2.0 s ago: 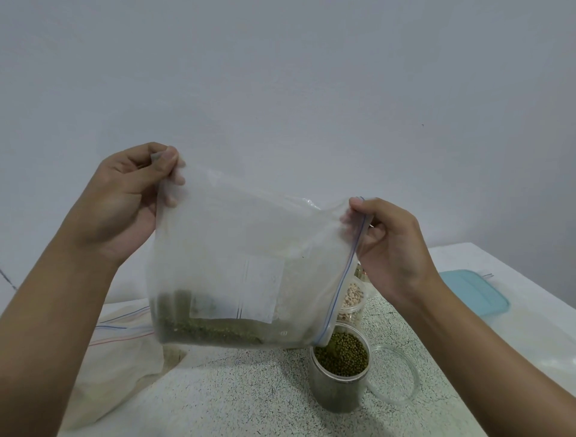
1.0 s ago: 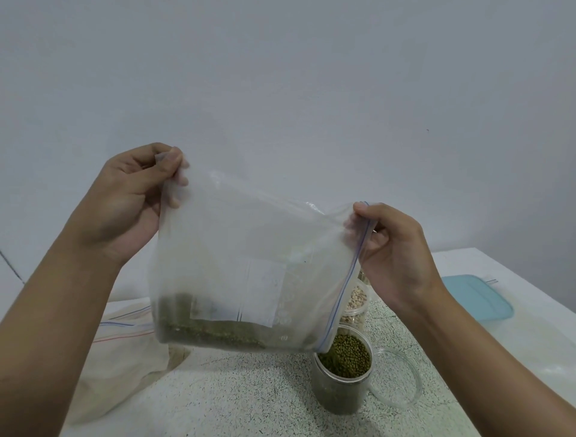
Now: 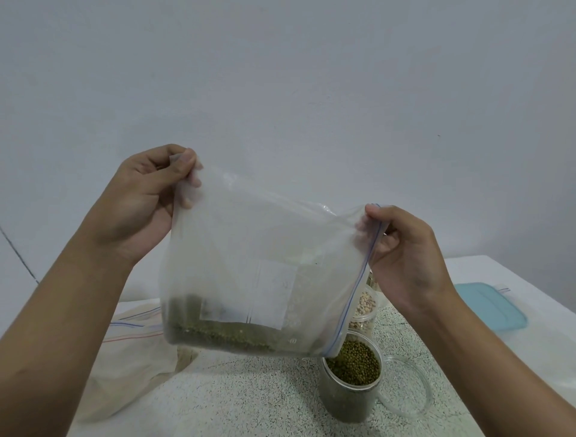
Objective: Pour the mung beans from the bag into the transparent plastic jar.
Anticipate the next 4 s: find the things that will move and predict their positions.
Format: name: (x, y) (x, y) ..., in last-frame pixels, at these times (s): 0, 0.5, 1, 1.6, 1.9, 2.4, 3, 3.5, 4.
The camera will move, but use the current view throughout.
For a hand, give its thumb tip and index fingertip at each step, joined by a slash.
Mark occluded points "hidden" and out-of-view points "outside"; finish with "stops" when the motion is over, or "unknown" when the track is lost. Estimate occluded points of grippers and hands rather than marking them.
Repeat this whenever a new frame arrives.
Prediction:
zip bag of mung beans: (265, 270) (273, 263) (292, 263) (293, 267) (288, 268) (282, 261) (274, 269) (268, 295) (268, 318)
left hand: (192, 155)/(203, 168) (204, 151)/(211, 162) (226, 156)/(234, 167) (227, 161)/(235, 174) (220, 158)/(230, 170) (220, 151)/(229, 165) (205, 167)/(213, 177) (189, 223)/(194, 234) (206, 264)/(211, 270)
right hand: (367, 209)/(374, 217) (371, 205)/(378, 212) (388, 205)/(396, 215) (390, 211)/(403, 220) (386, 211)/(399, 220) (375, 207)/(388, 216) (368, 208)/(370, 216) (332, 217)/(332, 223) (292, 236)/(300, 249)

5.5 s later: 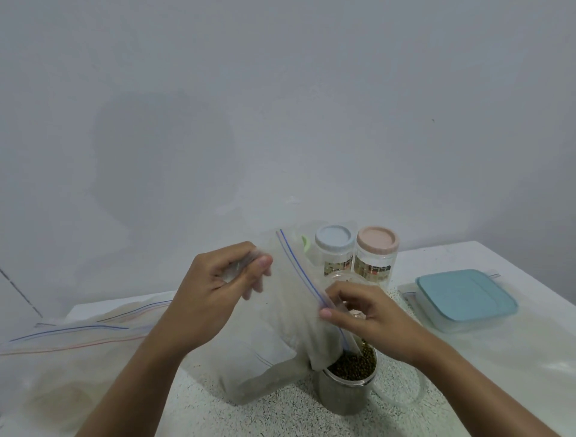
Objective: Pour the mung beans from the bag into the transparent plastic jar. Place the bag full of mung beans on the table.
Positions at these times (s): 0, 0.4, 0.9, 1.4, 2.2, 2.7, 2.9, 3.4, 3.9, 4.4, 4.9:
zip bag of mung beans: (275, 324) (267, 325) (250, 321) (214, 342) (184, 375) (47, 418) (58, 435) outside outside outside outside
left hand: (268, 257)/(267, 278) (248, 253)/(254, 273) (199, 247)/(211, 266) (110, 309)/(133, 313) (74, 372)/(91, 362) outside outside outside (17, 397)/outside outside outside
right hand: (321, 312)/(328, 317) (337, 341)/(346, 346) (338, 318)/(338, 324) (291, 285)/(293, 289) (228, 304)/(233, 297) (135, 335)/(141, 323) (124, 346)/(126, 342) (57, 393)/(83, 363) (47, 395)/(97, 384) (125, 375)/(140, 384) (143, 393)/(162, 402)

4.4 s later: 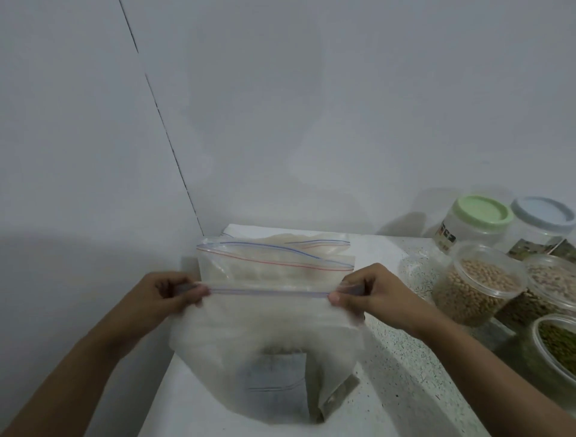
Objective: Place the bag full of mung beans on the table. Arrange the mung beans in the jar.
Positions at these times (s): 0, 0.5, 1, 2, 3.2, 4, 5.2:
zip bag of mung beans: (270, 350) (272, 364) (281, 355) stops
clear plastic jar of mung beans: (544, 360) (544, 360) (544, 360) (544, 360) (548, 368) (507, 363) (517, 367)
left hand: (214, 292)/(205, 302) (213, 312)/(214, 306) (207, 296)/(209, 290) outside outside/(539, 321) outside/(518, 331) outside/(513, 336)
right hand: (330, 299)/(343, 312) (326, 318)/(338, 331) (358, 285)/(357, 287) outside outside outside/(545, 333) outside/(525, 313)

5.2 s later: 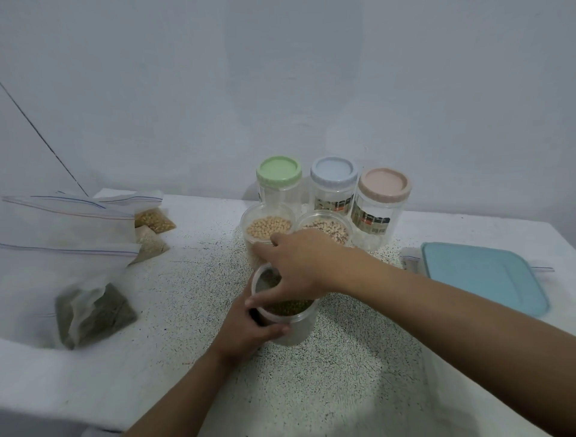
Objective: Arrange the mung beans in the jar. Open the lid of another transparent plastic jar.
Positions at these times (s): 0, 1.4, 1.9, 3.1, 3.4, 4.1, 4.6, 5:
clear plastic jar of mung beans: (286, 308) (285, 308) (281, 306) (379, 274) (378, 264) (372, 254) stops
clear round lid: (284, 290) (283, 292) (279, 289) (384, 256) (380, 246) (377, 239) stops
empty clear jar with label: (375, 217) (375, 217) (375, 217) (375, 217) (375, 217) (375, 217) (378, 203) (387, 152)
pink round lid: (385, 184) (385, 184) (385, 184) (385, 184) (385, 184) (385, 184) (386, 177) (395, 116)
left hand: (296, 322)/(278, 281) (297, 319)/(277, 278) (286, 320)/(274, 268) (363, 266)/(357, 294) (349, 248)/(343, 261) (354, 239)/(359, 249) (372, 183)/(369, 175) (340, 127)/(346, 126)
right hand: (246, 304)/(260, 255) (261, 317)/(245, 269) (256, 315)/(248, 273) (381, 283)/(411, 248) (381, 269)/(404, 241) (394, 224)/(415, 208) (365, 194)/(399, 169) (364, 144)/(423, 97)

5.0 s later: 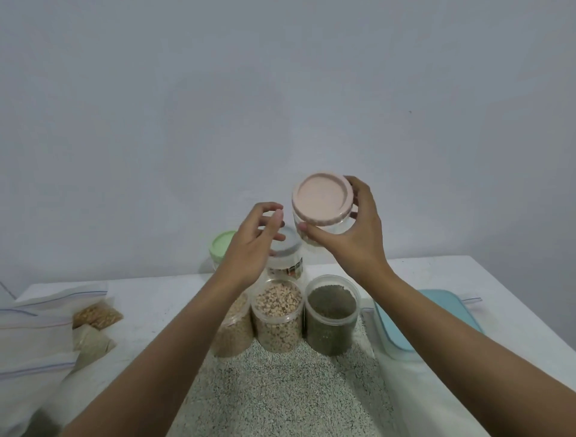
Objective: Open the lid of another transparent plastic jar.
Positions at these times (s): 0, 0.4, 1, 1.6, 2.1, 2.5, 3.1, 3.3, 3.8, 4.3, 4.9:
empty clear jar with label: (322, 225) (228, 257) (178, 384) (191, 387) (199, 389) (197, 388) (191, 392) (196, 391) (199, 381) (223, 371) (244, 368)
pink round lid: (322, 197) (225, 205) (172, 338) (165, 346) (169, 351) (169, 350) (161, 359) (162, 347) (160, 330) (272, 359) (295, 399)
left hand: (278, 210)/(284, 206) (182, 218)/(215, 204) (174, 402)/(176, 322) (189, 400)/(195, 339) (195, 402)/(206, 340) (192, 402)/(207, 350) (190, 411)/(199, 332) (187, 407)/(202, 362) (192, 404)/(207, 346) (217, 409)/(217, 335) (239, 410)/(236, 335)
right hand: (301, 223)/(341, 180) (193, 241)/(245, 186) (133, 374)/(173, 305) (120, 372)/(163, 314) (129, 372)/(163, 326) (127, 357)/(147, 318) (115, 405)/(126, 365) (105, 367)/(131, 320) (136, 364)/(127, 318) (262, 340)/(249, 330) (286, 384)/(275, 370)

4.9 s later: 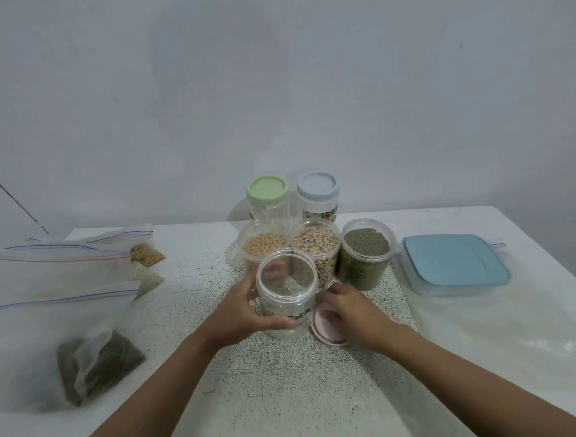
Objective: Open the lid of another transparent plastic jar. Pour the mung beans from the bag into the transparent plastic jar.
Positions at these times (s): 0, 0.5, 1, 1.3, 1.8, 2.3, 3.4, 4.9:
zip bag of mung beans: (68, 350) (68, 350) (68, 350) (68, 350) (35, 359) (18, 362) (86, 302) (136, 308)
left hand: (293, 326)/(282, 269) (287, 315)/(268, 257) (146, 252)/(150, 249) (42, 270)/(45, 267) (37, 308)/(49, 300) (27, 316)/(27, 318) (114, 204)/(119, 230) (72, 258)/(64, 267)
right hand: (325, 311)/(314, 300) (315, 253)/(305, 257) (217, 228)/(213, 234) (110, 257)/(112, 263) (45, 305)/(66, 286) (30, 314)/(49, 310) (132, 196)/(144, 182) (186, 274)/(195, 254)

